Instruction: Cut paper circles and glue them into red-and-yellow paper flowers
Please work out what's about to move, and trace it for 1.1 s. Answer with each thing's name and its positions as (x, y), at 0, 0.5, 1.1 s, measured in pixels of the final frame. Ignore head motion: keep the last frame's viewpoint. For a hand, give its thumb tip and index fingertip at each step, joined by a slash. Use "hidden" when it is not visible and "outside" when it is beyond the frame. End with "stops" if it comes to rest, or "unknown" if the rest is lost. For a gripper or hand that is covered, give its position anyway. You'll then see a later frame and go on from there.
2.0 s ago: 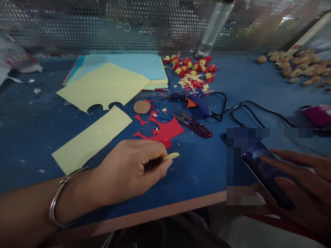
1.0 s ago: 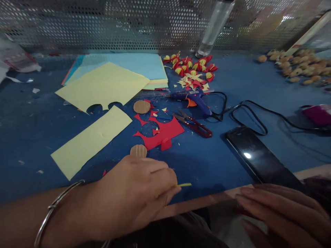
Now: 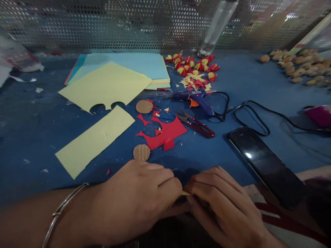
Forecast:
small yellow paper cutout: (185, 194) (186, 192) (183, 186)
left hand: (190, 198)/(164, 203) (189, 193)/(169, 200) (178, 184)/(172, 198)

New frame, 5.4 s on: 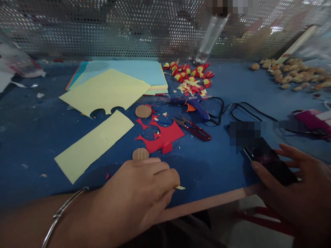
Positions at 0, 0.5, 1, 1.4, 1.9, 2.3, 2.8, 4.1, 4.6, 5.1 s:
black smartphone: (265, 157) (267, 153) (270, 145) stops
small yellow paper cutout: (179, 187) (179, 187) (169, 153) (166, 148) (167, 149) (174, 155) (171, 156) (170, 165) (173, 171) (174, 171)
left hand: (169, 183)/(173, 193) (167, 181)/(173, 192) (180, 157)/(172, 160) (176, 147)/(173, 155) (177, 147)/(174, 154) (177, 154)/(178, 158) (176, 161)/(179, 163) (169, 175)/(173, 175) (165, 174)/(168, 181) (169, 173)/(168, 183)

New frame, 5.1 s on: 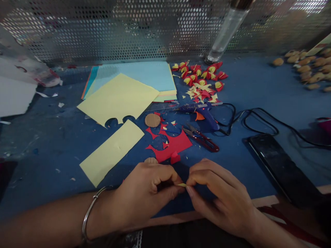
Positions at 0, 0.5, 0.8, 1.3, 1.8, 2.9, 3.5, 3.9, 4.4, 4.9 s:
small yellow paper cutout: (182, 185) (181, 187) (183, 190) (181, 175) (189, 170) (186, 173) (184, 174) (184, 176) (185, 181) (181, 181)
small red paper cutout: (175, 158) (175, 158) (175, 158) (174, 159) (181, 164) (183, 176) (182, 177) (183, 179) (184, 182) (182, 181)
left hand: (177, 184)/(177, 194) (172, 184)/(172, 194) (177, 189)/(173, 199) (172, 163)/(171, 156) (173, 162)/(175, 168) (182, 174)/(177, 172) (176, 176)/(176, 171) (175, 176)/(178, 173) (179, 177)/(180, 176) (173, 175)/(179, 175)
right hand: (194, 181)/(191, 189) (192, 183)/(189, 189) (193, 185)/(189, 193) (192, 174)/(190, 180) (197, 172)/(196, 176) (192, 173)/(190, 178) (194, 174)/(189, 176) (195, 174)/(190, 175) (193, 175)/(190, 179) (190, 173)/(186, 177)

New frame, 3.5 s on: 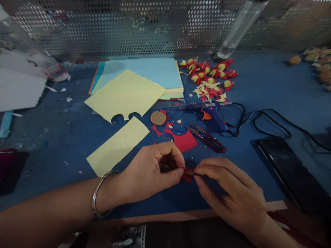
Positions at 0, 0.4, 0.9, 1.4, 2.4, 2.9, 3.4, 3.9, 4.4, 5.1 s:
small yellow paper cutout: (189, 173) (190, 175) (190, 180) (187, 180) (181, 158) (184, 160) (185, 160) (189, 167) (188, 169) (185, 159)
small red paper cutout: (188, 176) (188, 178) (190, 181) (187, 180) (179, 161) (182, 163) (185, 164) (189, 163) (188, 164) (184, 160)
left hand: (182, 175)/(181, 169) (180, 175)/(183, 171) (185, 176)/(186, 175) (179, 174)/(184, 174) (184, 154)/(172, 148) (189, 158)/(172, 152) (189, 164)/(175, 154) (177, 167)/(193, 168) (181, 165)/(189, 172) (176, 163)/(179, 166)
right hand: (200, 174)/(195, 175) (201, 174)/(196, 174) (199, 174)/(196, 179) (196, 173)/(192, 176) (189, 156)/(187, 160) (190, 157)/(191, 163) (191, 158)/(193, 166) (198, 159)/(197, 168) (195, 162)/(196, 171) (194, 163)/(190, 163)

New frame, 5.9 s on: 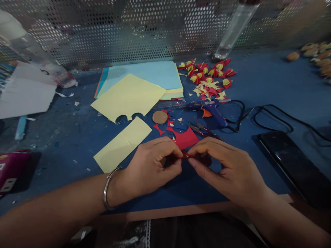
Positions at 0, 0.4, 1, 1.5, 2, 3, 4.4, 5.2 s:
small yellow paper cutout: (186, 156) (186, 157) (185, 159) (185, 160) (186, 160) (184, 158) (191, 171) (180, 149)
small red paper cutout: (186, 156) (187, 156) (182, 156) (184, 160) (185, 160) (182, 159) (189, 166) (177, 143)
left hand: (175, 157)/(180, 162) (187, 154)/(179, 149) (182, 157)/(174, 146) (182, 158)/(177, 153) (187, 159)/(174, 147) (197, 161)/(174, 144) (179, 163)/(193, 165) (173, 148)/(179, 143)
right hand: (192, 157)/(190, 160) (196, 155)/(194, 162) (192, 157)/(188, 160) (191, 156)/(191, 158) (192, 154)/(192, 159) (193, 153)/(193, 159) (197, 154)/(197, 163) (200, 116)/(213, 109)

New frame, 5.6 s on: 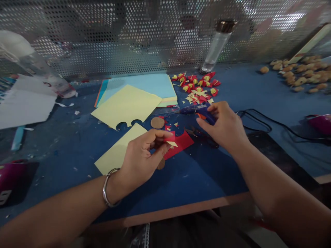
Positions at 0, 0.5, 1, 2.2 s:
small yellow paper cutout: (172, 144) (166, 136) stops
small red paper cutout: (170, 138) (163, 131) stops
left hand: (168, 145)/(171, 138) (160, 136)/(164, 130) stops
right hand: (198, 120)/(209, 112) (204, 127)/(216, 113) (203, 130)/(213, 117) (207, 127)/(215, 123)

